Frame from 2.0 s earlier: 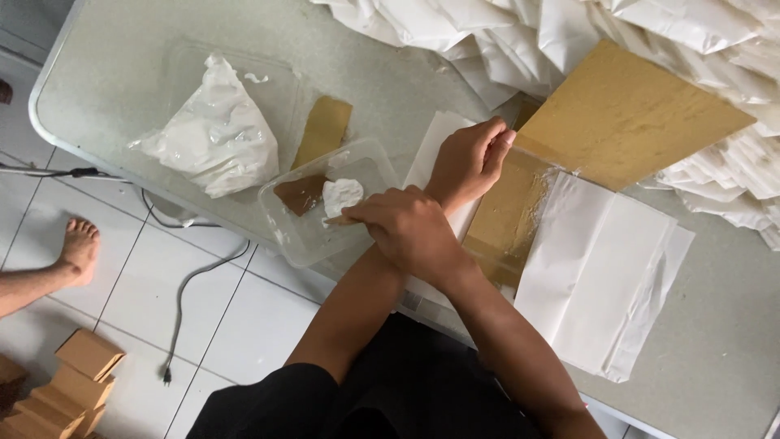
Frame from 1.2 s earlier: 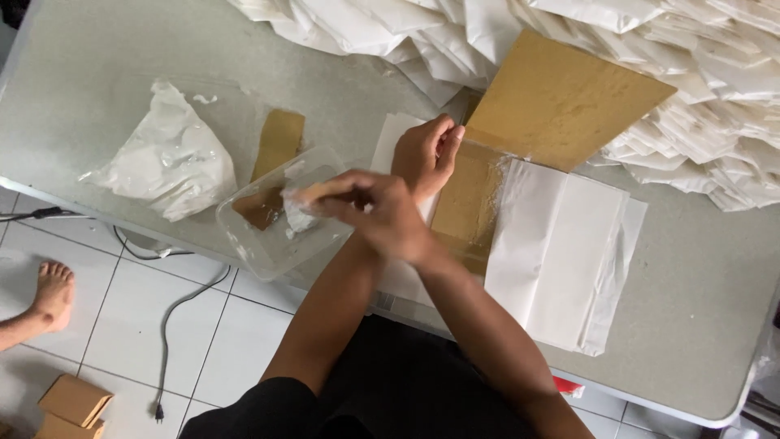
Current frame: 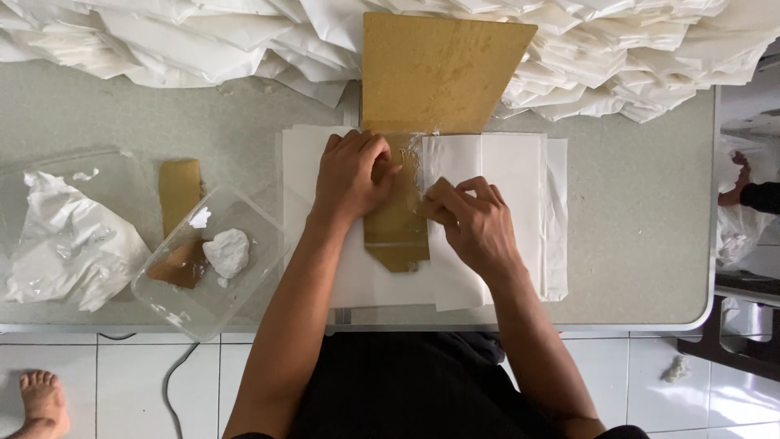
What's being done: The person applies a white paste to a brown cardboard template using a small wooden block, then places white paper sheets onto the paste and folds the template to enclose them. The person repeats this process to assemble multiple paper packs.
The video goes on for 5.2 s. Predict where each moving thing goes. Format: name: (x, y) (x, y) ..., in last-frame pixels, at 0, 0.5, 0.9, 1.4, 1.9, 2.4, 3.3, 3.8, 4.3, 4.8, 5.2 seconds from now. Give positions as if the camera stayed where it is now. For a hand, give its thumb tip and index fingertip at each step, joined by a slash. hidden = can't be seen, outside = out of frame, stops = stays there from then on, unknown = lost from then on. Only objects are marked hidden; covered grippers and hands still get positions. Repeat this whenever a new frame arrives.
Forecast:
small brown paste spreader: (439, 200) (436, 186) (441, 225) (429, 260) (431, 261) (216, 273) (397, 187) (452, 235) (444, 238) (439, 270) (433, 276)
left hand: (399, 165)/(382, 164) (394, 167)/(383, 166) (394, 166)/(383, 167) (392, 165)/(384, 166) (395, 166)/(383, 164) (394, 169)/(380, 163) (387, 155)/(382, 157) (389, 165)/(381, 163) stops
right hand: (440, 203)/(430, 199) (438, 195)/(432, 189) (439, 231)/(440, 227) (431, 260)/(435, 265) (439, 259)/(441, 267) (235, 265)/(241, 278) (396, 204)/(410, 203) (449, 243)/(445, 231) (448, 242)/(433, 238) (435, 266)/(433, 278) (429, 274)/(426, 282)

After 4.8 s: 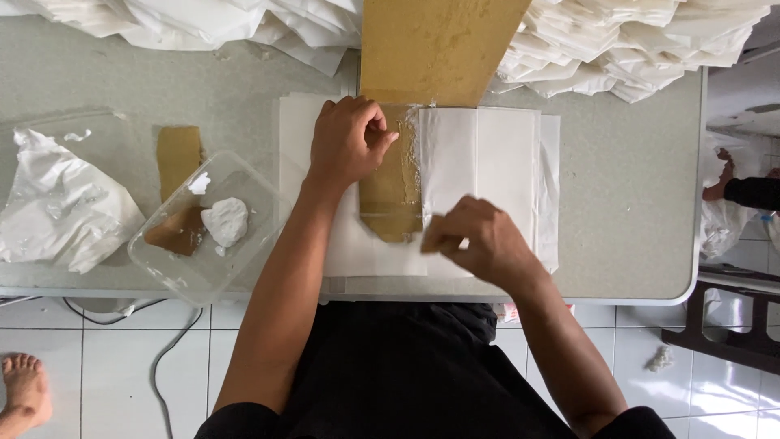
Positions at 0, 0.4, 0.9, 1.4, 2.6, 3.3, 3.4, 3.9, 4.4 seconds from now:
small brown paste spreader: (436, 235) (430, 244) (424, 223) (430, 220) (432, 277) (443, 196) (438, 166) (417, 110) (309, 165)
right hand: (433, 232)/(431, 243) (427, 241)/(423, 249) (425, 215)/(424, 231) (436, 219)/(428, 232) (444, 275)/(438, 290) (446, 207)/(428, 199) (448, 174)/(428, 166) (427, 115)/(412, 110) (329, 174)/(310, 159)

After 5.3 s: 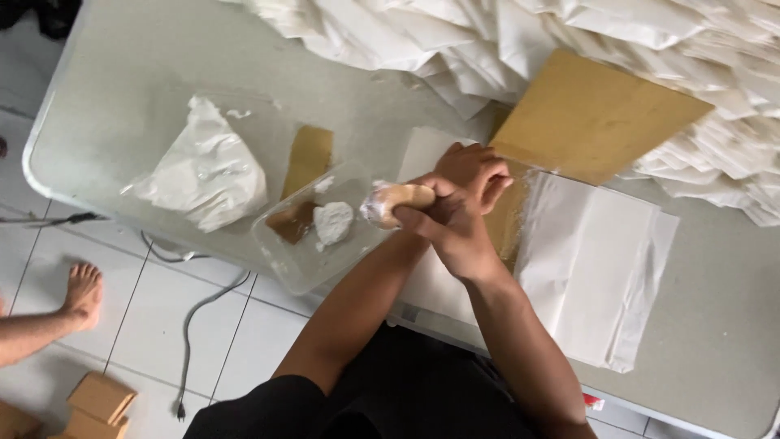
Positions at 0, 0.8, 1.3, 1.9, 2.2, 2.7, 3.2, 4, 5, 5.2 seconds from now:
small brown paste spreader: (400, 200) (563, 220) (552, 194) (549, 180) (548, 178) (553, 194) (541, 296) (565, 280) (567, 266) (573, 268)
left hand: (509, 181)/(498, 180) (500, 167)/(491, 158) (504, 164)/(493, 160) (501, 169)/(495, 164) (502, 170)/(495, 164) (500, 173)/(495, 166) (503, 173)/(495, 170) (524, 343)/(492, 318) (524, 341)/(509, 317) (525, 298)/(509, 295)
right hand: (399, 213)/(404, 198) (561, 230)/(560, 223) (563, 200)/(553, 203) (555, 195)/(545, 185) (553, 191)/(541, 182) (550, 201)/(550, 193) (546, 300)/(539, 300) (557, 285)/(566, 285) (559, 272)/(569, 268) (560, 271)/(572, 268)

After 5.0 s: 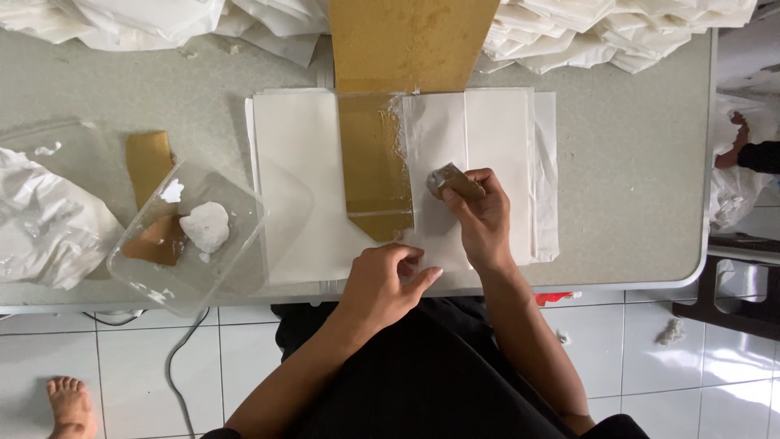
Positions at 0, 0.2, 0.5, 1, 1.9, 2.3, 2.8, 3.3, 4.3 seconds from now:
small brown paste spreader: (455, 183) (461, 182) (473, 185) (466, 184) (424, 231) (420, 256) (420, 232) (431, 219) (437, 145)
left hand: (435, 271)/(420, 254) (420, 230)/(408, 233) (458, 119)/(452, 133) (446, 126)/(454, 128) (447, 134)/(456, 125) (448, 133)/(458, 124) (447, 135)/(456, 125) (445, 135)/(455, 128) (355, 78)/(338, 79)
right hand: (449, 191)/(458, 184) (450, 191)/(459, 183) (464, 188)/(476, 186) (456, 193)/(462, 183) (425, 234)/(405, 236) (418, 246)/(416, 262) (415, 235)/(414, 235) (442, 224)/(415, 218) (444, 153)/(427, 142)

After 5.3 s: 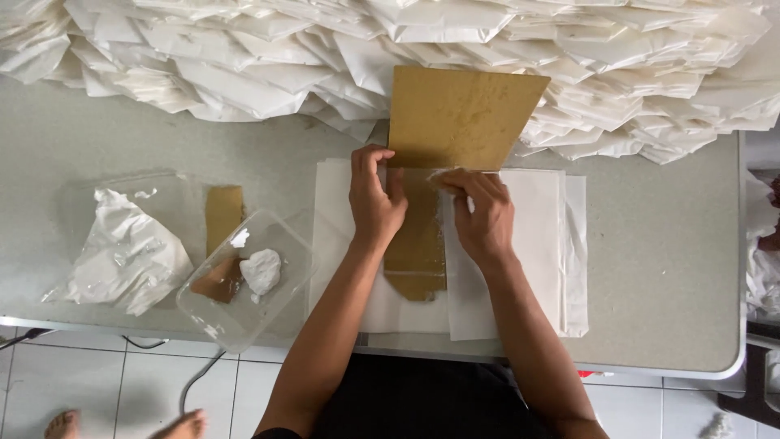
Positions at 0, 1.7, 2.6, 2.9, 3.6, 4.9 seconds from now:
small brown paste spreader: (447, 182) (342, 210) (487, 183) (464, 198) (489, 261) (454, 331)
left hand: (397, 170)/(390, 157) (371, 189)/(362, 159) (397, 181)/(400, 163) (400, 181)/(400, 168) (444, 200)/(439, 205) (478, 222)/(484, 221)
right hand: (454, 186)/(435, 181) (345, 223)/(355, 218) (480, 190)/(490, 184) (461, 205)/(469, 199) (482, 266)/(493, 265) (464, 335)/(452, 334)

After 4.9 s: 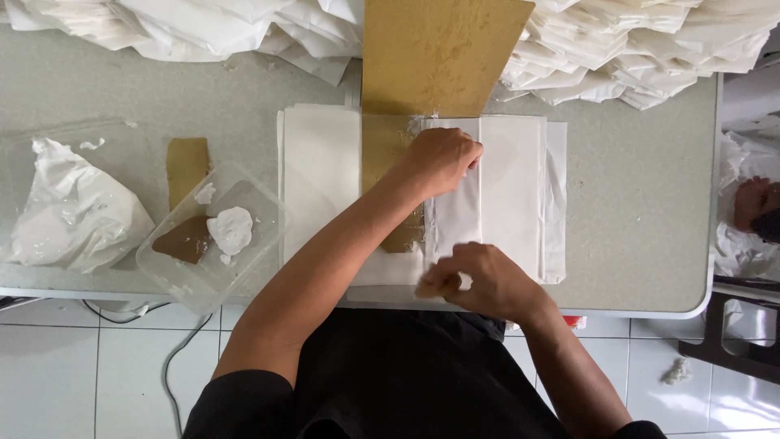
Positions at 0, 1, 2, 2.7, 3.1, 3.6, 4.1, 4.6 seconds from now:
small brown paste spreader: (435, 282) (434, 244) (437, 258) (319, 221) (250, 242) (259, 235) stops
left hand: (458, 172)/(465, 171) (458, 171)/(464, 170) (459, 171)/(461, 172) (429, 219)/(425, 178) (382, 197)/(375, 190) (355, 162)/(337, 139) (352, 162)/(321, 125) (366, 163)/(332, 124)
right hand: (445, 283)/(433, 283) (451, 246)/(444, 250) (449, 262)/(443, 267) (327, 226)/(313, 227) (254, 244)/(252, 244) (438, 151)/(446, 156) (481, 168)/(460, 145) (463, 152)/(461, 142)

